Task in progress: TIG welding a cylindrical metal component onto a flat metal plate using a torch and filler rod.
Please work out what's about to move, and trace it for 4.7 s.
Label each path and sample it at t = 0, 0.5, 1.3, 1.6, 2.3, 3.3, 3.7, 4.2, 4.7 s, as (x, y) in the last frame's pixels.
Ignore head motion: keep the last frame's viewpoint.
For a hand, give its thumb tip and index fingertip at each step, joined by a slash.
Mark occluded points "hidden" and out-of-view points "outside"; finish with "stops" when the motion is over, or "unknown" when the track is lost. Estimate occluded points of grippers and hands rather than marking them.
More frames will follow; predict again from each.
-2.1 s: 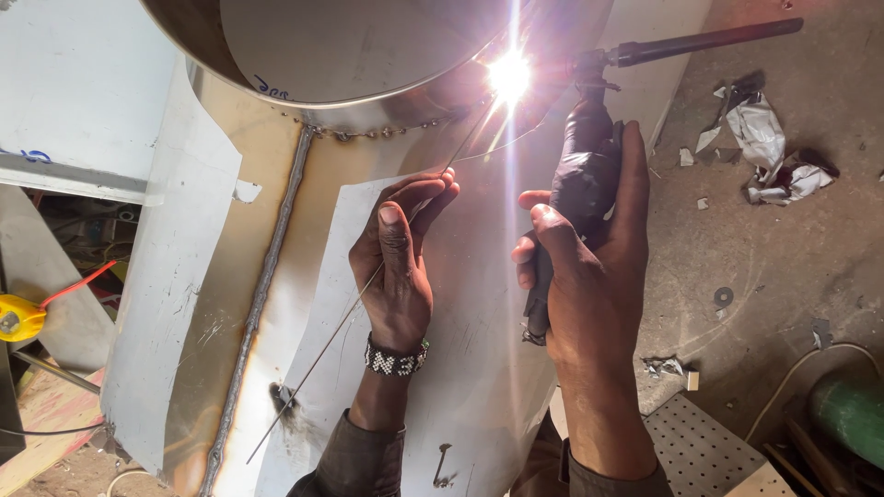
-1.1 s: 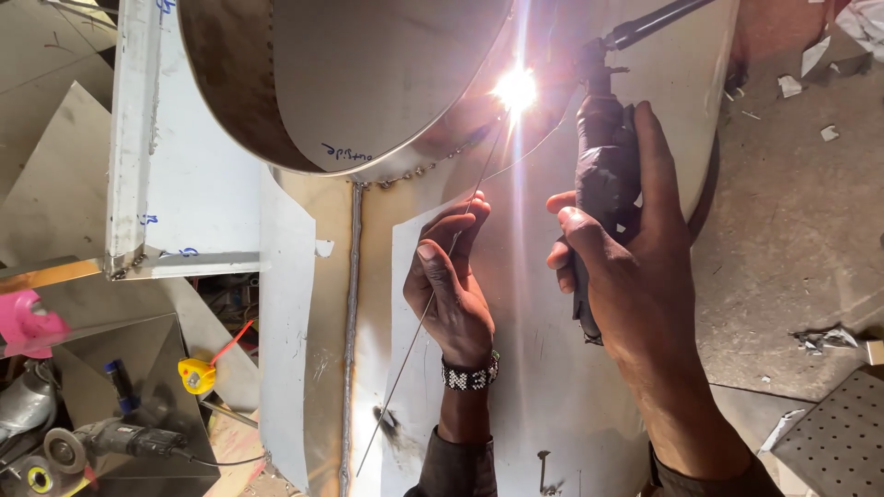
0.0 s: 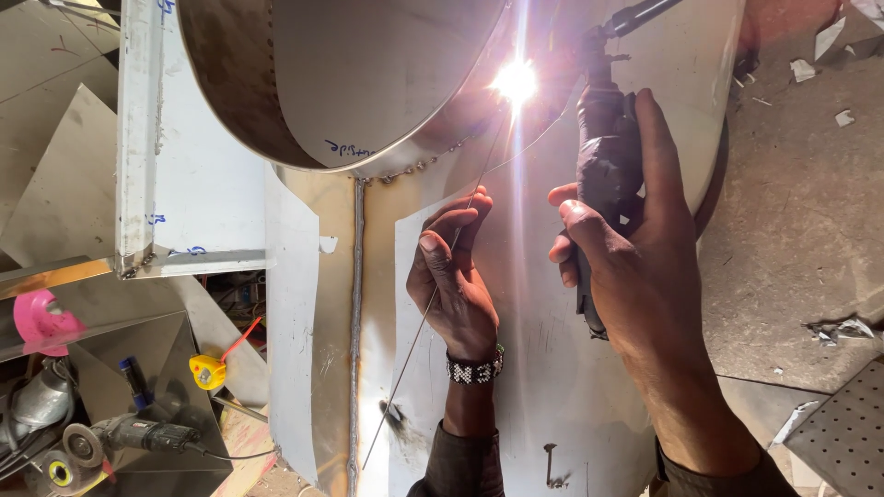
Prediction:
left hand: (421, 240)/(477, 222) (424, 239)/(475, 223) (424, 245)/(472, 212) (432, 241)/(475, 218) (418, 252)/(470, 218) (403, 265)/(466, 240) stops
right hand: (578, 205)/(645, 96) (577, 206)/(642, 93) (574, 204)/(648, 98) (574, 207)/(648, 93) (571, 207)/(650, 102) (563, 210)/(646, 108) stops

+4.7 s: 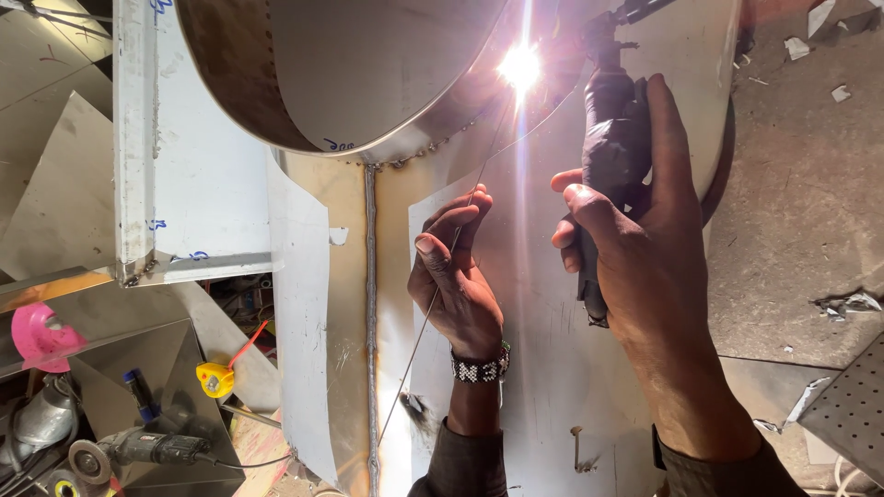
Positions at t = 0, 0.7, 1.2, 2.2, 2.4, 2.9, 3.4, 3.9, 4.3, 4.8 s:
left hand: (418, 246)/(478, 220) (420, 243)/(476, 215) (423, 244)/(476, 214) (421, 243)/(474, 244) (421, 239)/(473, 244) (428, 238)/(478, 244) (440, 235)/(478, 232) (451, 228)/(480, 228) (434, 237)/(480, 224) (433, 234)/(480, 217)

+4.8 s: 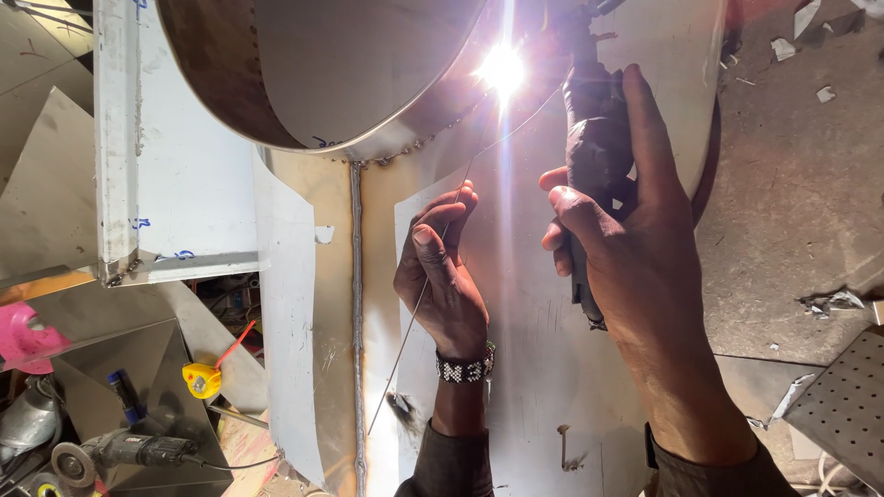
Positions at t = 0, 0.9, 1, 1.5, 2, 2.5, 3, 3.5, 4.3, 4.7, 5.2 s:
black taped TIG welding torch: (599, 141) (604, 137) (605, 138) (599, 138) (600, 141) (583, 149) (573, 153) (550, 160) (557, 150) (558, 156) (553, 157)
thin metal filler rod: (434, 262) (435, 261) (436, 261) (436, 258) (436, 263) (420, 264) (402, 268) (391, 275) (390, 269) (391, 278) (396, 275)
left hand: (416, 233)/(465, 215) (424, 228)/(468, 208) (425, 225)/(469, 206) (426, 230)/(469, 202) (427, 229)/(465, 218) (400, 245)/(450, 212) (409, 236)/(433, 227) (378, 250)/(420, 224) (372, 250)/(416, 220) (390, 251)/(423, 227) (390, 251)/(426, 226)
right hand: (569, 192)/(634, 69) (578, 189)/(623, 69) (580, 188)/(625, 68) (575, 193)/(626, 65) (565, 187)/(623, 79) (546, 192)/(617, 90) (531, 202)/(613, 97) (511, 210)/(594, 111) (517, 199)/(612, 98) (520, 202)/(596, 101) (517, 212)/(592, 101)

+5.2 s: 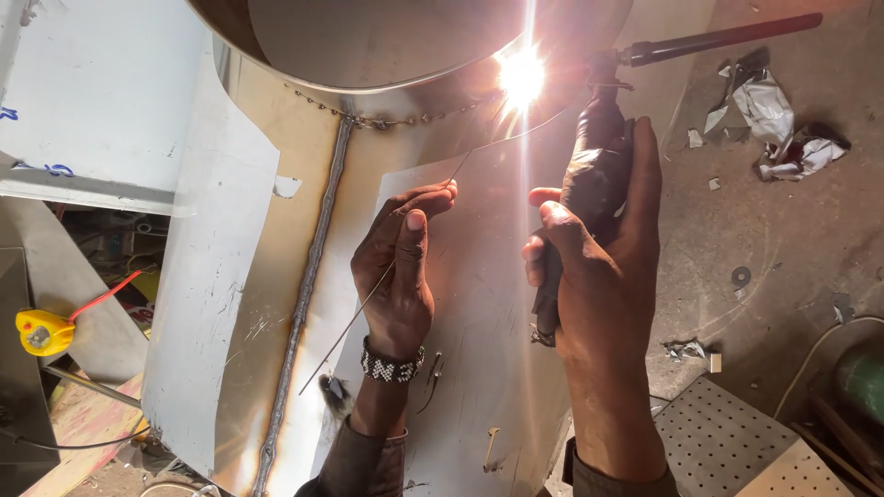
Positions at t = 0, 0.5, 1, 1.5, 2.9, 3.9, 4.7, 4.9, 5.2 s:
black taped TIG welding torch: (597, 166) (596, 168) (595, 170) (595, 168) (610, 164) (622, 157) (642, 148) stops
thin metal filler rod: (406, 246) (412, 246) (412, 250) (411, 247) (415, 243) (419, 242) (426, 242) stops
left hand: (409, 218)/(448, 202) (426, 218)/(453, 200) (430, 219)/(457, 197) (434, 218)/(457, 197) (434, 217)/(460, 195) (441, 218)/(462, 186) (452, 212)/(471, 182) stops
right hand: (552, 209)/(641, 124) (552, 207)/(636, 127) (549, 207)/(648, 134) (551, 209)/(653, 130) (571, 205)/(648, 118) (582, 203)/(649, 108) (609, 192)/(672, 85) (609, 193)/(662, 91) (613, 197)/(662, 85)

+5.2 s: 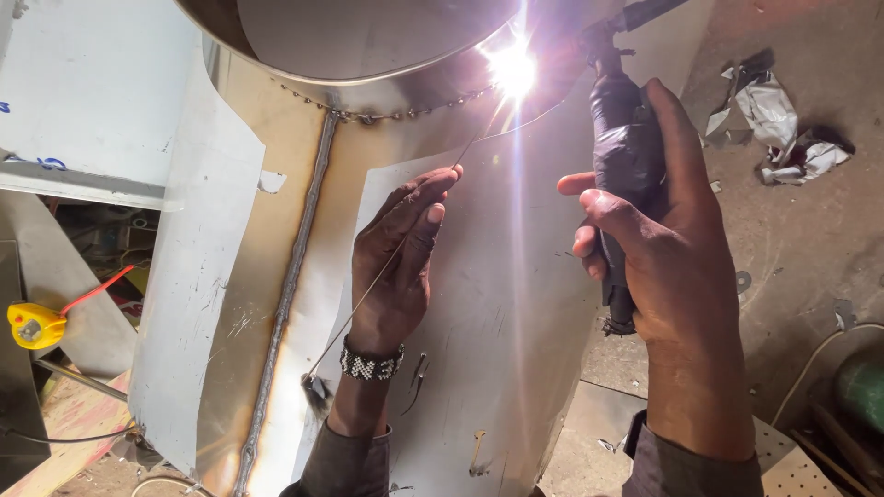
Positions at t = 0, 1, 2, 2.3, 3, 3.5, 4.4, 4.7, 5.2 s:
black taped TIG welding torch: (628, 144) (632, 142) (655, 135) (653, 131) (660, 130) (666, 124) (660, 124) stops
thin metal filler rod: (407, 235) (408, 235) (406, 232) (407, 230) (411, 226) (414, 223) (419, 217) stops
left hand: (433, 210)/(454, 179) (425, 201)/(463, 191) (423, 201)/(463, 184) (427, 199)/(469, 188) (431, 197)/(467, 179) (435, 192)/(470, 175) (442, 184)/(476, 168) stops
right hand: (594, 197)/(646, 82) (599, 194)/(649, 79) (626, 174)/(678, 52) (627, 180)/(657, 61) (629, 178)/(681, 40) (638, 176)/(660, 46) (634, 173)/(663, 52) (634, 171)/(666, 48) (631, 175)/(673, 48)

